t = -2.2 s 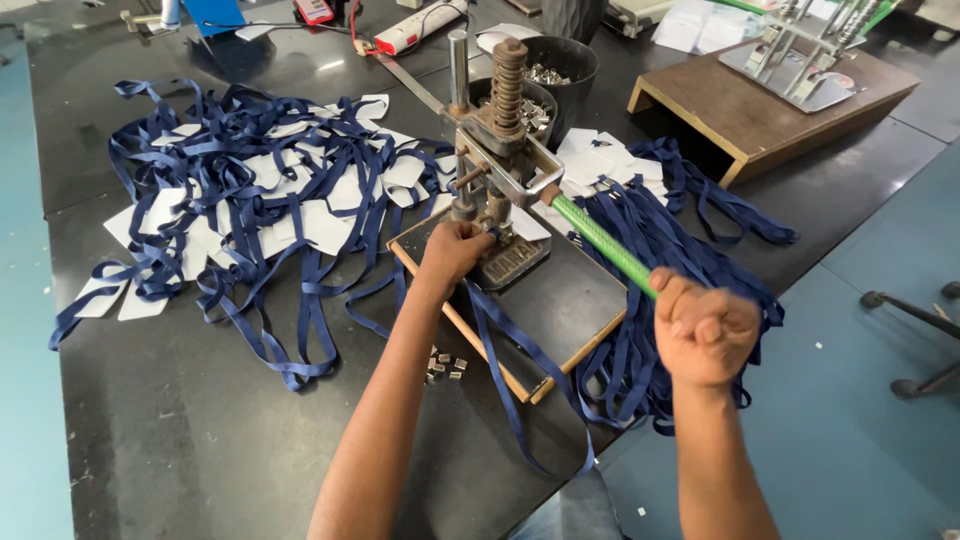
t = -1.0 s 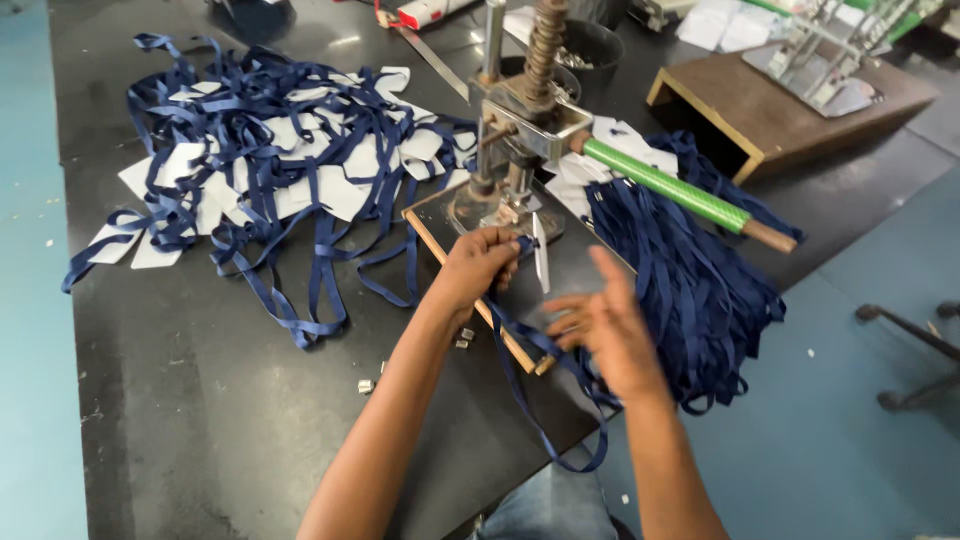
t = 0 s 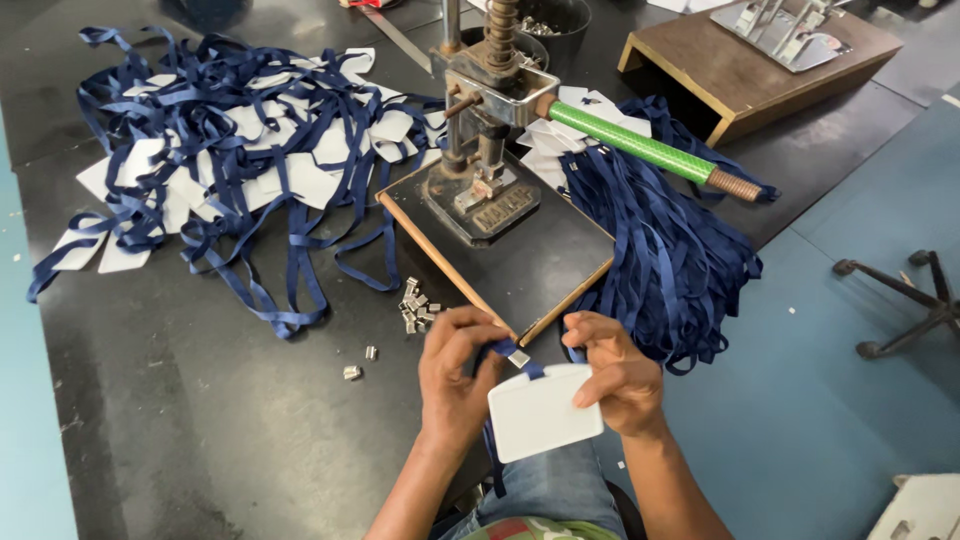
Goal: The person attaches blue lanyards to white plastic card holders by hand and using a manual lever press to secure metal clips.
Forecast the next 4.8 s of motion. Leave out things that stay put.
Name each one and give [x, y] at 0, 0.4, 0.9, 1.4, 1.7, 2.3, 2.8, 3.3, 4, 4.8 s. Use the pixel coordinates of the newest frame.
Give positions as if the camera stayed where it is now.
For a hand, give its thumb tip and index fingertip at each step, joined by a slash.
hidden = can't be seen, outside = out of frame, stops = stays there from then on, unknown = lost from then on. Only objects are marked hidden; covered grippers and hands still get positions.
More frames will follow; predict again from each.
white card holder with blue lanyard: [545, 411] [664, 149] [584, 106] hidden hidden hidden hidden hidden hidden hidden
white card holder with blue lanyard: [312, 181] [312, 181] [312, 181] [312, 181] [298, 182] [245, 105] [343, 325] [308, 336] [316, 333] [374, 339]
left hand: [503, 352]/[500, 333] [497, 413]/[499, 391] [503, 418]/[503, 413] [500, 432]/[499, 424] [502, 431]/[498, 423] [502, 419]/[496, 415] [310, 434]/[282, 405] [332, 371]/[346, 348] [318, 376]/[336, 354] [365, 380]/[390, 365]
right hand: [574, 405]/[581, 402] [678, 150]/[684, 132] [588, 118]/[595, 115] [359, 250]/[358, 235] [308, 191]/[297, 186] [258, 106]/[262, 88] [365, 296]/[324, 274] [404, 350]/[351, 288] [519, 422]/[502, 398] [425, 391]/[419, 373]

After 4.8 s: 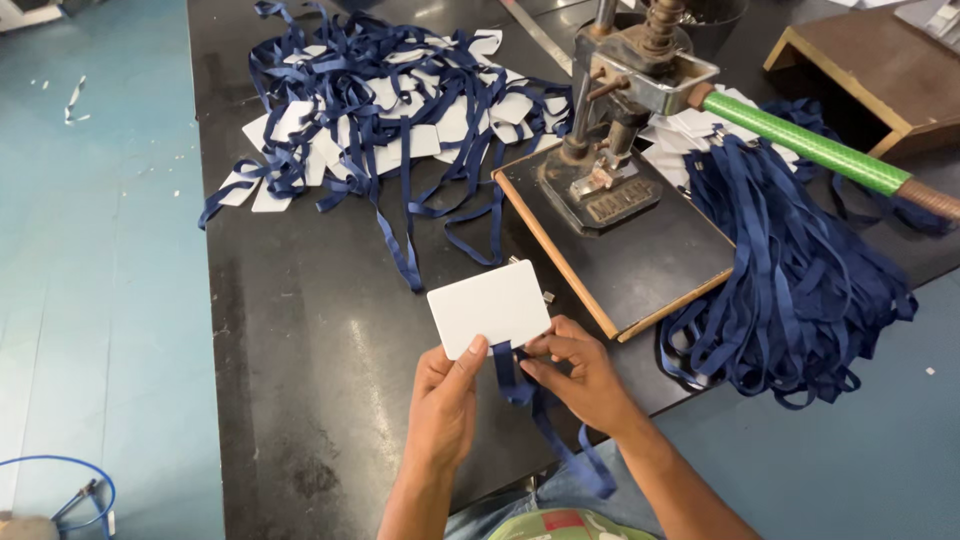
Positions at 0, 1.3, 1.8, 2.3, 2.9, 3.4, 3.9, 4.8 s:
white card holder with blue lanyard: [489, 309] [418, 290] [491, 301] [481, 304] [524, 333] [541, 322] [525, 338] [505, 384]
left hand: [477, 346]/[500, 336] [427, 318]/[450, 317] [475, 341]/[495, 342] [464, 334]/[477, 351] [511, 358]/[532, 356] [536, 403]/[528, 405] [523, 382]/[534, 377] [501, 414]/[501, 427]
right hand: [522, 368]/[519, 350] [588, 502]/[591, 493] [530, 368]/[520, 335] [528, 423]/[534, 420] [555, 328]/[544, 293] [572, 320]/[572, 302] [555, 334]/[555, 321] [533, 349]/[531, 325]

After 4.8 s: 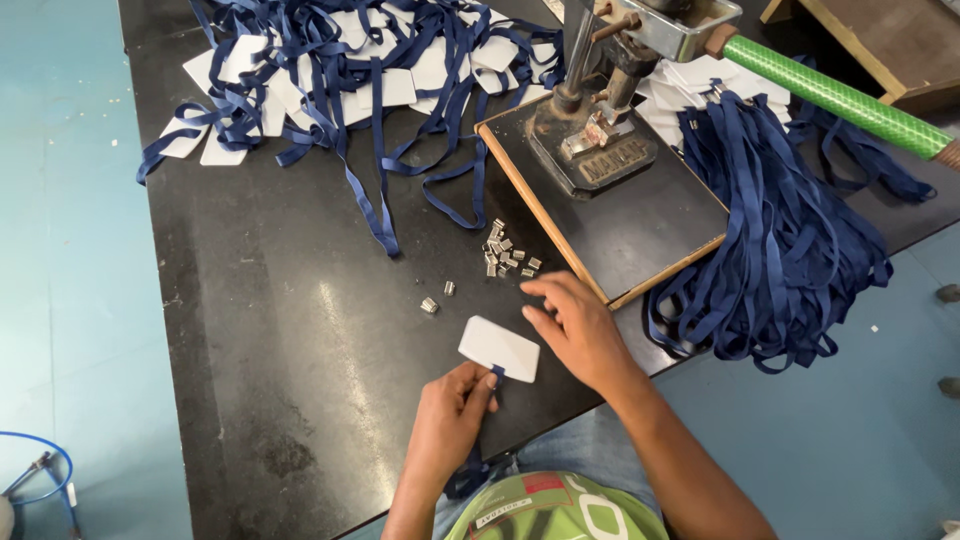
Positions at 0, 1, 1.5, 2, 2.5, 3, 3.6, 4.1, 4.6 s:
white card holder with blue lanyard: [499, 349] [501, 333] [500, 333] [501, 331] [501, 329] [503, 333] [415, 342] [406, 345] [424, 342]
small metal clip: [449, 287] [509, 353] [506, 359] [503, 367] [504, 354] [506, 352] [500, 351] stops
left hand: [492, 378]/[492, 390] [494, 361]/[496, 379] [495, 363]/[498, 377] [502, 372]/[508, 376] [501, 361]/[507, 363] [503, 360]/[509, 362] [410, 363]/[417, 354] [403, 369]/[408, 361] [418, 367]/[424, 358]
right hand: [528, 313]/[527, 288] [517, 365]/[499, 344] [510, 370]/[504, 351] [512, 377]/[498, 355] [511, 364]/[506, 345] [513, 360]/[508, 340] [507, 365]/[496, 345] [489, 362]/[492, 318] [495, 370]/[481, 340]

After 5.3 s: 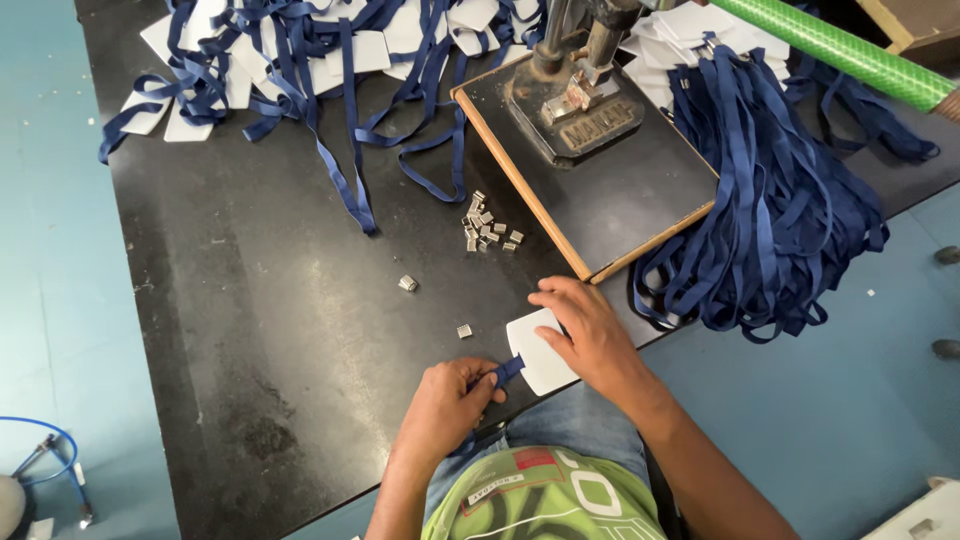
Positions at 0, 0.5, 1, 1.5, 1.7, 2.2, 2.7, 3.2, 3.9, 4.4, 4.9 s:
white card holder with blue lanyard: [543, 351] [535, 343] [532, 331] [528, 332] [528, 332] [524, 335] [522, 337] [501, 313] [489, 302] [491, 321] [491, 312]
left hand: [493, 379]/[501, 379] [494, 383]/[501, 378] [497, 374]/[495, 386] [496, 374]/[493, 386] [493, 375]/[494, 386] [497, 378]/[490, 381] [499, 378]/[498, 377] [457, 340]/[462, 327] [444, 327]/[445, 320] stops
right hand: [540, 331]/[538, 299] [519, 375]/[507, 344] [512, 382]/[507, 366] [509, 388]/[508, 373] [508, 387]/[507, 372] [512, 384]/[517, 379] [516, 382]/[524, 381] [479, 332]/[483, 327] [466, 324]/[466, 318] [457, 325]/[458, 319] [463, 324]/[456, 297]

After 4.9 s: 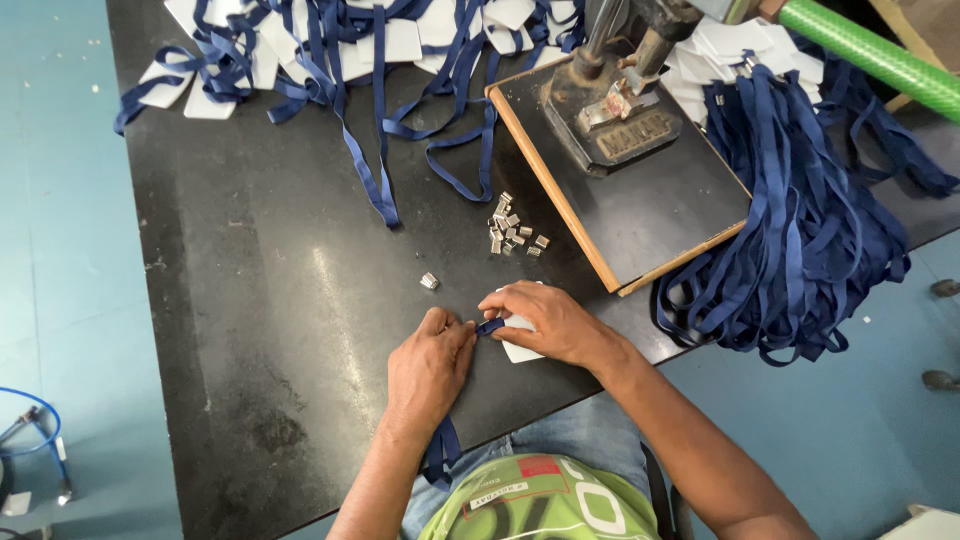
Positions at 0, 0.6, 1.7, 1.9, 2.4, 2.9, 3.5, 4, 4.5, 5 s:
green-handled press lever: [879, 58] [879, 58] [879, 58] [879, 58] [879, 58] [879, 58] [879, 58] [879, 58] [787, 114] outside
white card holder with blue lanyard: [522, 327] [522, 325] [525, 323] [526, 324] [527, 314] [608, 294] [682, 102] [663, 87] [663, 78] [668, 90]
small metal clip: hidden hidden [484, 329] [481, 331] [492, 338] [550, 322] [631, 108] hidden hidden hidden
left hand: [474, 335]/[471, 332] [475, 334]/[472, 334] [472, 329]/[458, 330] [474, 330]/[458, 329] [480, 349]/[474, 336] [523, 335]/[546, 323] [616, 112]/[631, 110] [612, 93]/[618, 97] [610, 99]/[613, 106] [620, 105]/[630, 111]
right hand: [493, 337]/[488, 309] [491, 343]/[497, 324] [495, 340]/[499, 324] [490, 339]/[488, 319] [516, 363]/[514, 276] [609, 292]/[628, 225] [678, 81]/[682, 64] [865, 3]/outside [867, 230]/[817, 253] [911, 276]/[895, 214]

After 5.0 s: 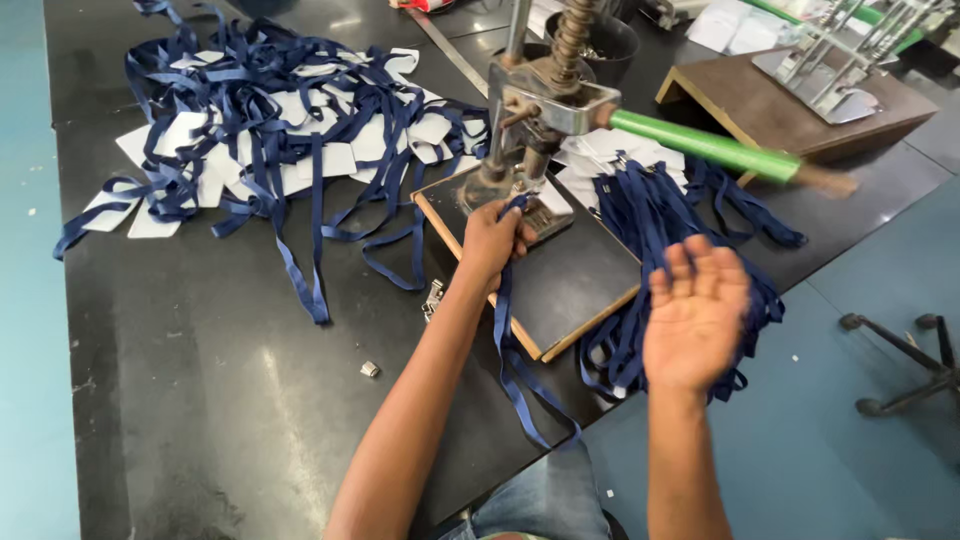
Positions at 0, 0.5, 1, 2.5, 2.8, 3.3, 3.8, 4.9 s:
white card holder with blue lanyard: [550, 197] [623, 271] [676, 132] hidden hidden hidden hidden hidden
white card holder with blue lanyard: hidden hidden hidden [305, 116] [248, 24] [505, 395] [358, 365] [400, 421]
left hand: [516, 212]/[526, 216] [565, 382]/[570, 348] [516, 459]/[519, 433] [318, 142]/[323, 120] [215, 7]/outside [511, 404]/[540, 327] [347, 396]/[367, 378] [383, 460]/[405, 434]
right hand: [750, 315]/[723, 269] [640, 302]/[649, 269] [684, 142]/[686, 136] [479, 428]/[477, 428] [479, 425]/[477, 425] [519, 421]/[530, 326] [538, 501]/[520, 458] [529, 496]/[530, 487]

